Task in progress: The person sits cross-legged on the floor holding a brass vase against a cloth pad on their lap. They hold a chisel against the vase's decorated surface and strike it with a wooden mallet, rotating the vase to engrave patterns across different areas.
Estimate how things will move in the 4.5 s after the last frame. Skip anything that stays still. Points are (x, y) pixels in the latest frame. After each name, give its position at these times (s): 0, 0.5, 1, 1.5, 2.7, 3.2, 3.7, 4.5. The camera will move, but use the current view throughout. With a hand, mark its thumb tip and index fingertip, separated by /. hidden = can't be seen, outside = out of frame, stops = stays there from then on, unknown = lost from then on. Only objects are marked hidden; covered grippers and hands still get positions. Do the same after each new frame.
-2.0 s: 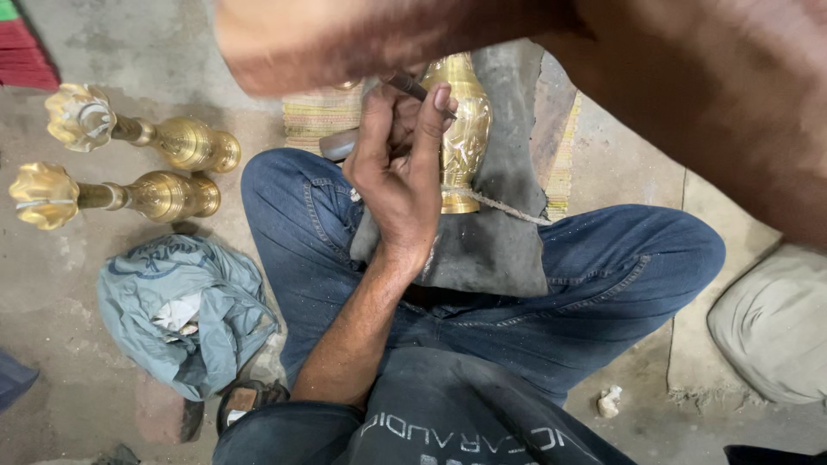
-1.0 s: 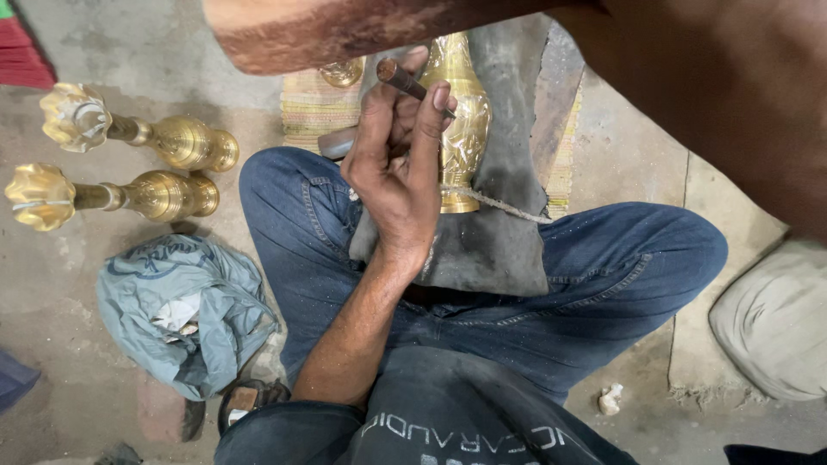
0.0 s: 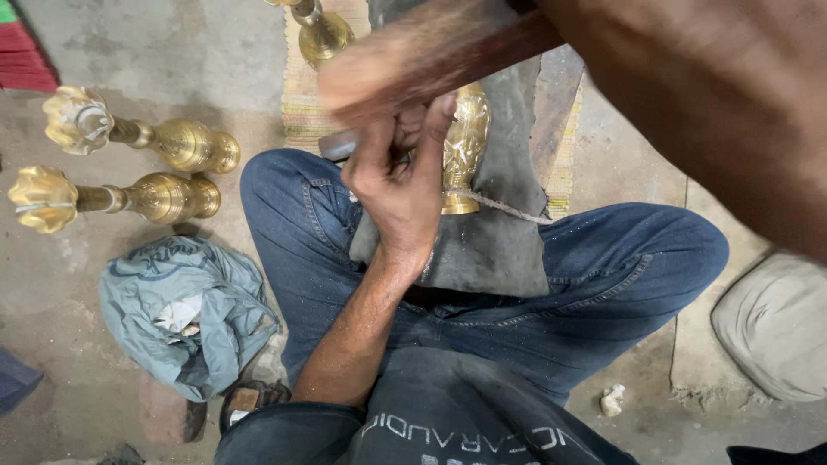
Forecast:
left hand: (440, 106)/(426, 111) (438, 97)/(418, 85) (447, 105)/(427, 102) (442, 105)/(420, 87) (449, 106)/(428, 92) (440, 107)/(427, 87) (450, 109)/(423, 84) (446, 109)/(430, 84)

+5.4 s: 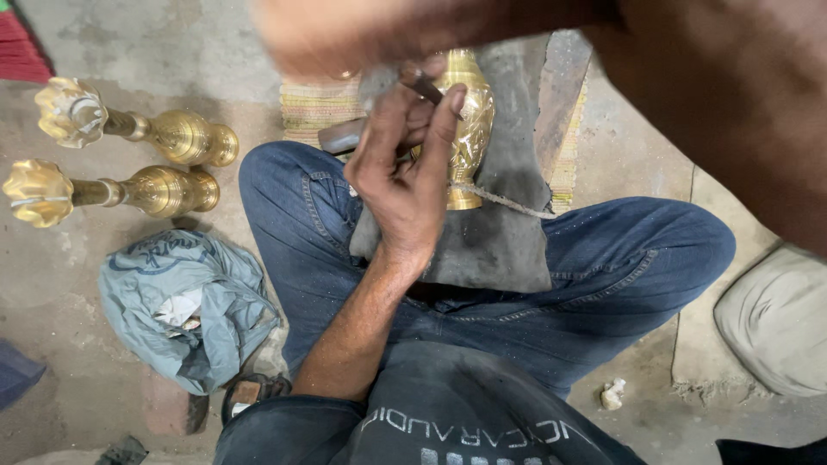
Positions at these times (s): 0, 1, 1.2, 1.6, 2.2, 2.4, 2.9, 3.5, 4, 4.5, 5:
left hand: (452, 108)/(431, 83) (450, 105)/(435, 87) (452, 107)/(425, 73) (457, 104)/(439, 93) (453, 107)/(433, 83) (457, 105)/(437, 88) (451, 110)/(441, 96) (460, 109)/(433, 72) (455, 108)/(435, 84) (462, 112)/(449, 109) (460, 112)/(447, 92)

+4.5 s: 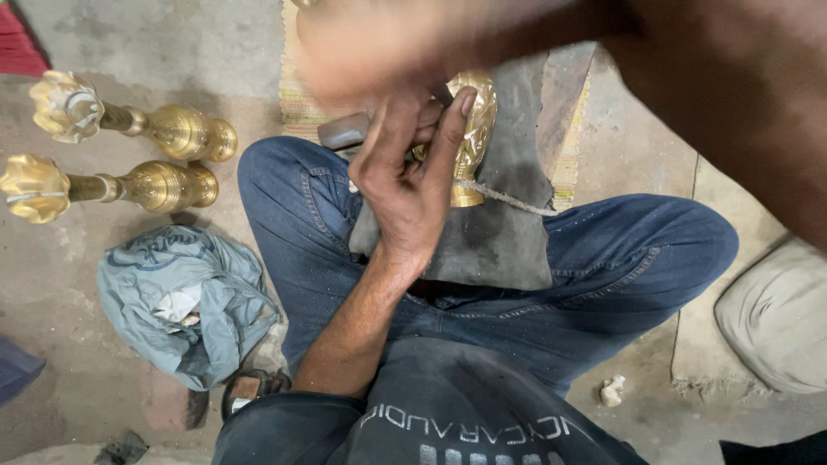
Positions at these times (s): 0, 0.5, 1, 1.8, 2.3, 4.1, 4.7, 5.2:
dark metal chisel: (442, 93) (438, 91) (440, 90) (436, 88) (434, 87) (481, 19) (477, 18) (467, 24)
engraved brass vase: (474, 127) (475, 126) (475, 126) (474, 131) (474, 122) (452, 120) stops
left hand: (463, 108)/(450, 104) (461, 107)/(448, 87) (463, 112)/(445, 85) (457, 113)/(448, 98) (460, 110)/(445, 88) (482, 73)/(476, 18) (481, 70)/(467, 19) (473, 75)/(458, 24)

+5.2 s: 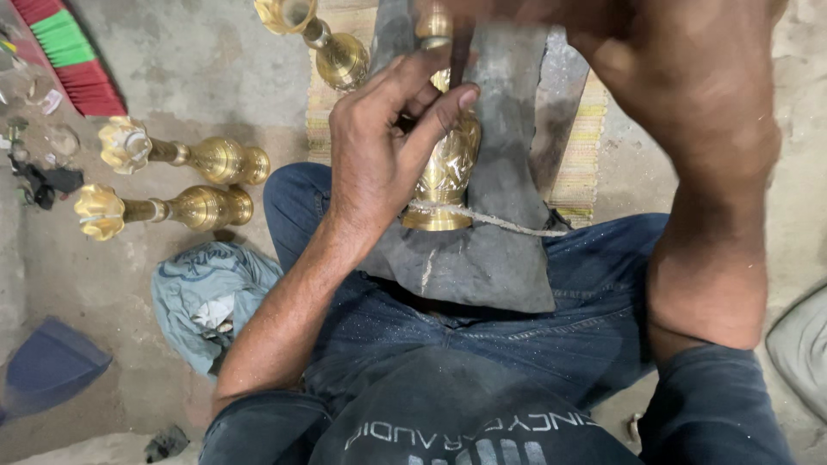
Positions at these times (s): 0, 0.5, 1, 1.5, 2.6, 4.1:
dark metal chisel: (460, 54) (462, 83) (455, 84) (450, 92) (441, 126) (463, 99)
wooden block mallet: (530, 10) (508, 35) (555, 27) (496, 40) (511, 71) (559, 128)
left hand: (469, 101)/(452, 55) (470, 116)/(455, 84) (467, 126)/(453, 85) (459, 130)/(445, 90) (453, 140)/(432, 117) (458, 133)/(467, 93)
right hand: (594, 40)/(606, 15) (611, 49)/(625, 20) (609, 50)/(604, 7) (610, 61)/(610, 12) (562, 64)/(569, 42) (517, 177)/(552, 168)

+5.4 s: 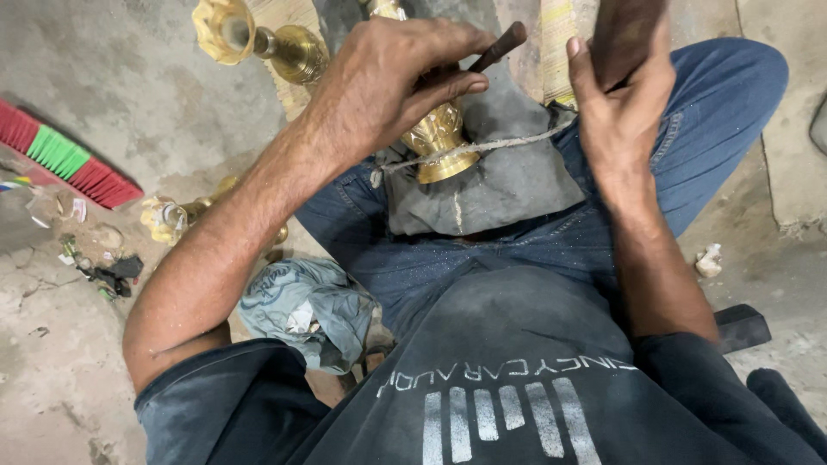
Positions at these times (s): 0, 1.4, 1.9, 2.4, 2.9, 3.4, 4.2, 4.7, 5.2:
dark metal chisel: (496, 50) (487, 56) (494, 51) (493, 57) (487, 59) (489, 52) (490, 49) (478, 58) (483, 54)
wooden block mallet: (627, 36) (570, 41) (625, 40) (632, 43) (568, 39) (587, 34) (606, 33) (565, 39) (638, 35)
left hand: (480, 89)/(482, 42) (480, 89)/(484, 54) (474, 89)/(478, 50) (475, 96)/(478, 57) (475, 91)/(479, 57) (468, 91)/(481, 46) (467, 88)/(474, 46) (462, 91)/(468, 50) (468, 94)/(469, 48)
right hand: (577, 55)/(612, 40) (594, 63)/(610, 33) (594, 64)/(625, 16) (594, 58)/(614, 52) (581, 64)/(615, 35) (602, 56)/(636, 0) (592, 62)/(613, 30) (579, 62)/(613, 35) (591, 50)/(623, 33)

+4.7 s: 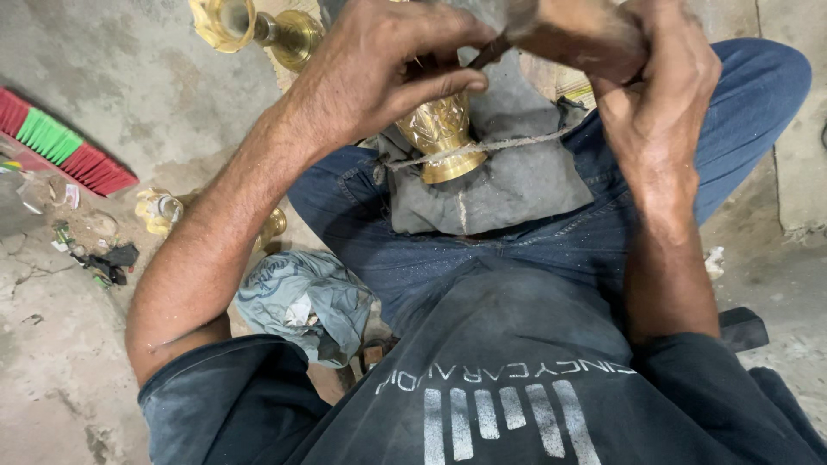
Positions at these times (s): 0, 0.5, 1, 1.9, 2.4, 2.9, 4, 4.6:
dark metal chisel: (490, 53) (495, 49) (492, 39) (490, 40) (482, 45) (478, 44) (471, 50) (478, 37)
wooden block mallet: (579, 34) (656, 32) (649, 29) (633, 24) (571, 25) (563, 18) (566, 19) (641, 18)
left hand: (471, 87)/(479, 44) (477, 91)/(480, 42) (467, 83)/(473, 39) (472, 86)/(475, 41) (475, 84)/(464, 51) (467, 82)/(467, 52) (459, 83)/(462, 50) (459, 83)/(460, 41)
right hand: (593, 58)/(630, 31) (606, 47)/(641, 30) (609, 51)/(638, 37) (631, 52)/(648, 19) (623, 53)/(644, 26) (605, 44)/(627, 13) (645, 47)/(671, 34) (658, 38)/(663, 31)

